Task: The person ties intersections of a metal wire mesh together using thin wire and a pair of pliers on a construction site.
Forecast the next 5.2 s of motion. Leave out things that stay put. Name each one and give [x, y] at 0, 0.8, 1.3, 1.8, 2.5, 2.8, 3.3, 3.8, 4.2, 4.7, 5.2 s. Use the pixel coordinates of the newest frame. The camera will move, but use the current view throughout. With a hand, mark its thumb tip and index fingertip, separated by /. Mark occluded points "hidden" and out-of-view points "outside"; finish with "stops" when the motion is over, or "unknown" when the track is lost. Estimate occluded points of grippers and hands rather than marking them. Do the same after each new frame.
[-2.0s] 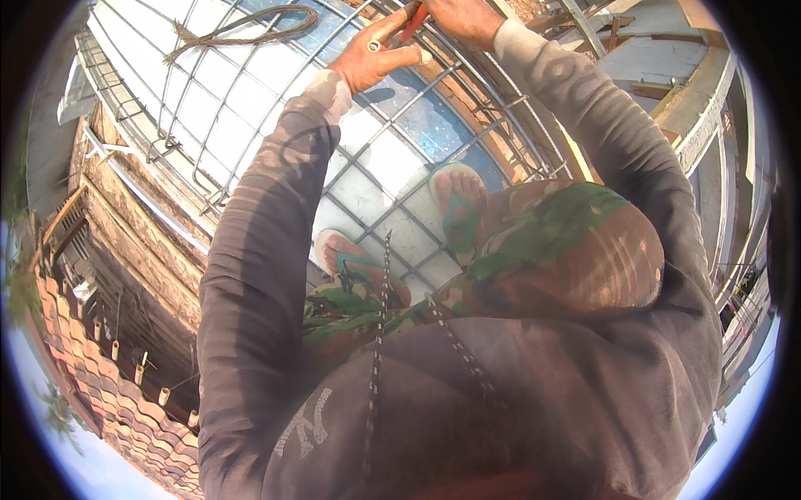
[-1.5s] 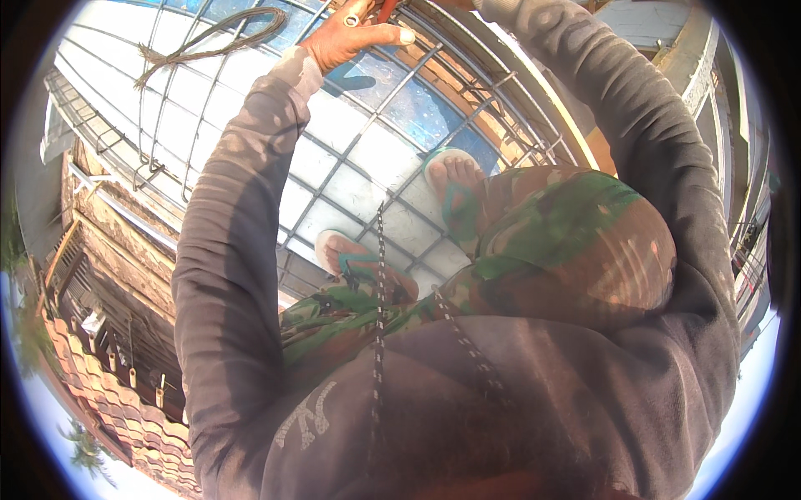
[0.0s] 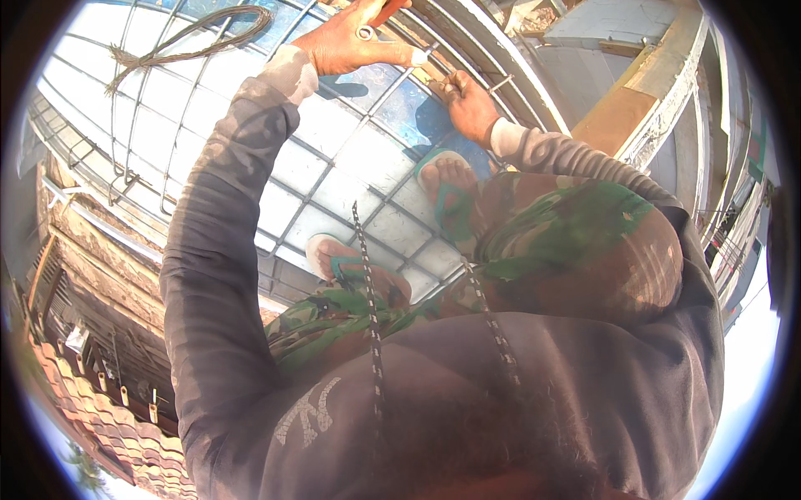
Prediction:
orange-handled pliers: [382, 12] [380, 17] [376, 19] [372, 28] [365, 35] [366, 33] [371, 25] [376, 21] [375, 25] [368, 30] [376, 29]
left hand: [409, 59]/outside [400, 57]/outside [391, 63]/outside [372, 66]/outside [373, 63]/outside [378, 59]/outside [386, 60]/outside [390, 54]/outside [379, 60]/outside [372, 61]/outside [380, 58]/outside
right hand: [447, 85]/[445, 84] [439, 103]/[438, 103] [464, 131]/[462, 129] [421, 128]/[424, 125] [409, 109]/[412, 106] [421, 132]/[411, 127] [398, 117]/[397, 114] [408, 112]/[409, 112] [396, 101]/[397, 107] stops

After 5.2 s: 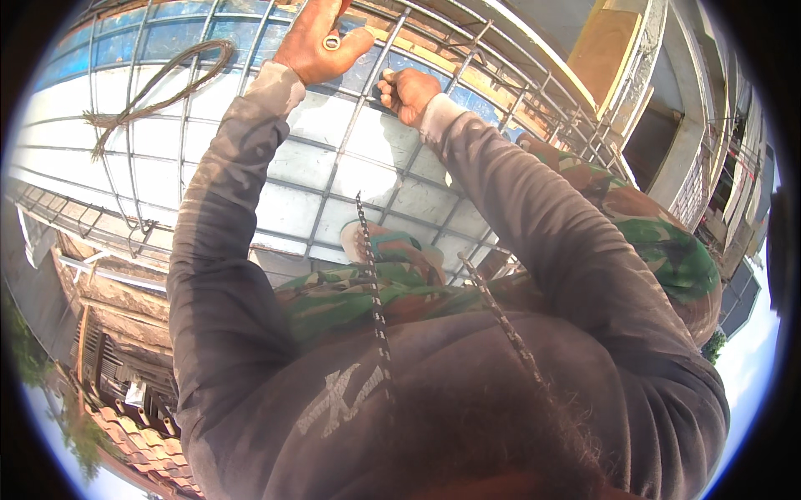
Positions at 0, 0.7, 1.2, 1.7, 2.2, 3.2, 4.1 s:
orange-handled pliers: [342, 10] [337, 12] [342, 13] outside outside [322, 9] [330, 17]
left hand: [355, 36]/outside [354, 23]/outside [348, 29]/outside [350, 37]/outside [357, 44]/outside [375, 35]/outside [321, 59]/[322, 47]
right hand: [391, 75]/[385, 77] [391, 75]/[382, 77] [391, 61]/[385, 62] [400, 55]/[396, 61] [398, 66]/[398, 69] [401, 67]/[404, 73] outside

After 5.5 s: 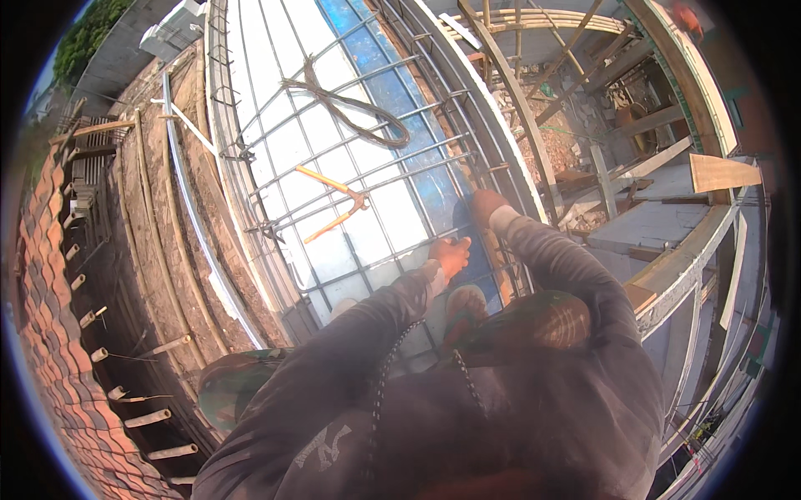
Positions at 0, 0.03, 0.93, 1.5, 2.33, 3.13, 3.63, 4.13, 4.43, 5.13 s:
left hand: [467, 238]/[465, 248] [471, 236]/[469, 245] [459, 234]/[464, 233] [463, 229]/[467, 226] [467, 236]/[468, 238] [467, 238]/[468, 239] [472, 236]/[473, 239] [473, 235]/[475, 237] [474, 232]/[476, 236] [476, 238]/[479, 243]

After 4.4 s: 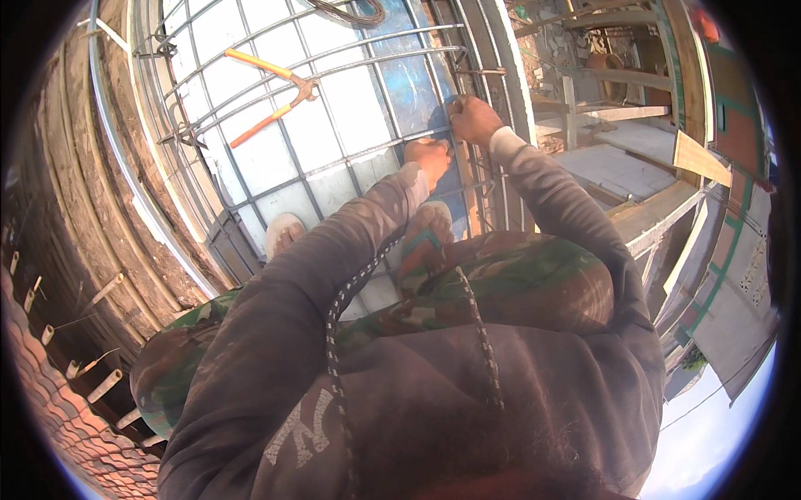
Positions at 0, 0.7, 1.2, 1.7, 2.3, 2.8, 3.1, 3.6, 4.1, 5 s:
orange-handled pliers: [280, 92] [280, 92] [280, 92] [280, 92] [280, 92] [280, 92] [280, 92] [283, 91] [273, 71] [571, 186]
left hand: [444, 139]/[445, 143] [444, 145]/[447, 151] [444, 125]/[436, 131] [443, 110]/[441, 107] [444, 102]/[437, 96] [317, 107]/[302, 99] [247, 155]/[233, 156] [259, 134]/[253, 118] [246, 109]/[244, 103] [455, 323]/[445, 294]
right hand: [459, 109]/[461, 109] [456, 123]/[457, 115] [456, 132]/[456, 116] [460, 131]/[458, 123] [470, 129]/[455, 120] [471, 124]/[454, 116] [468, 133]/[460, 122] [465, 120]/[462, 120] [486, 83]/[487, 76] [580, 206]/[575, 199]

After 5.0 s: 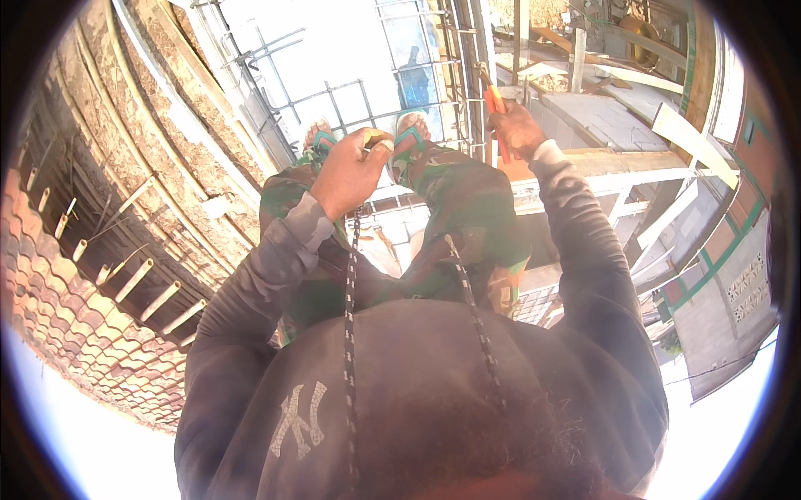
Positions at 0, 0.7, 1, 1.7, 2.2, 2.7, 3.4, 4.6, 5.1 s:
orange-handled pliers: [496, 110] [471, 146] [429, 105] [433, 66] [431, 67] [429, 61] [426, 61] [426, 76] [429, 70]
left hand: [389, 149]/[391, 144] [432, 138]/[431, 147] [395, 96]/[389, 102] [404, 61]/[396, 66] [412, 53]/[402, 52] [411, 48]/[401, 47] [411, 54]/[402, 59] [397, 77]/[386, 82] [397, 81]/[389, 87]
right hand: [492, 121]/[495, 118] [465, 155]/[460, 145] [421, 117]/[408, 114] [438, 80]/[420, 86] [433, 76]/[428, 74] [418, 65]/[414, 63] [418, 60]/[415, 58] [412, 77]/[403, 74] [418, 69]/[408, 70]

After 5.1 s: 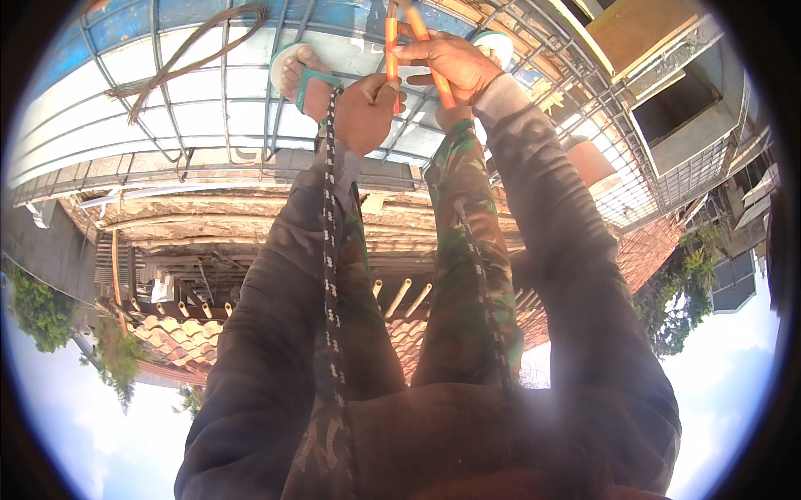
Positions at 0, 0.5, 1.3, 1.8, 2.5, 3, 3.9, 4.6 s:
orange-handled pliers: [411, 44] [428, 144] [398, 157] [396, 150] [397, 140] [397, 123] [395, 43] [399, 45]
left hand: [396, 82]/[399, 85] [420, 1]/outside outside outside [406, 4]/outside outside outside outside
right hand: [399, 50]/[394, 48] [419, 144]/[418, 139] [386, 167]/[386, 163] [384, 161]/[383, 157] [388, 150]/[384, 146] [390, 125]/[382, 124] [388, 42]/[370, 44] [392, 53]/[385, 39]

